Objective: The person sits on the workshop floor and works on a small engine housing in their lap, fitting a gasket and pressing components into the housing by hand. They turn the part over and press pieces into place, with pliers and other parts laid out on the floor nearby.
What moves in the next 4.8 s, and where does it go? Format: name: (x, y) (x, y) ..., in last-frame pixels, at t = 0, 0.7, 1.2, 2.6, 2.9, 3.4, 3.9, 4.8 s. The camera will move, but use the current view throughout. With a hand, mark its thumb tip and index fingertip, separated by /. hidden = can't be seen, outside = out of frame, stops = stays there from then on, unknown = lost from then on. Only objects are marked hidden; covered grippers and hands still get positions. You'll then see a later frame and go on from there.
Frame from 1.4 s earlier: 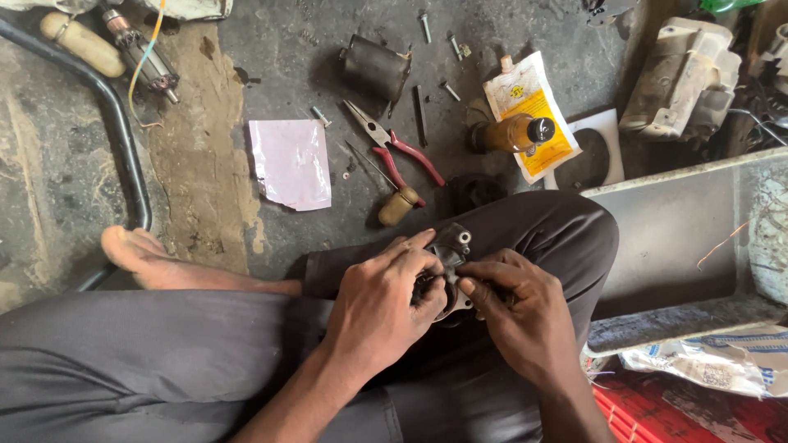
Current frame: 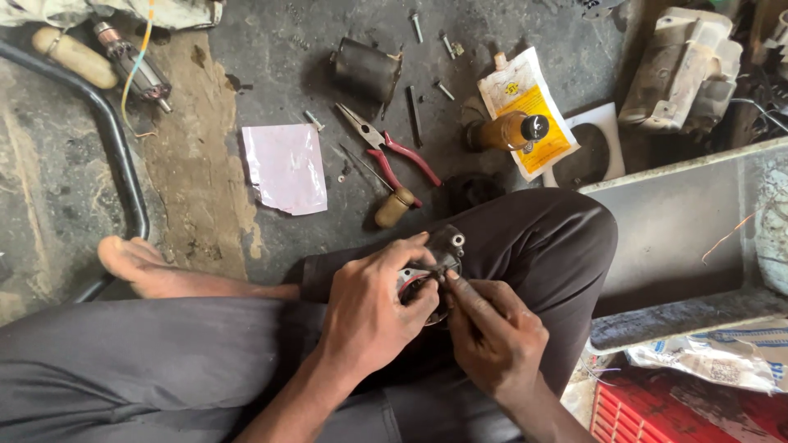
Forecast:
left hand: (432, 282)/(421, 262) (427, 280)/(421, 267) (428, 282)/(424, 268) (430, 282)/(423, 272) (426, 282)/(418, 272) (432, 293)/(426, 277) stops
right hand: (455, 295)/(454, 271) (449, 303)/(442, 272) (470, 281)/(470, 262) (455, 311)/(443, 276) (469, 299)/(461, 270) (458, 301)/(453, 273) (460, 305)/(455, 277) (456, 317)/(446, 280)

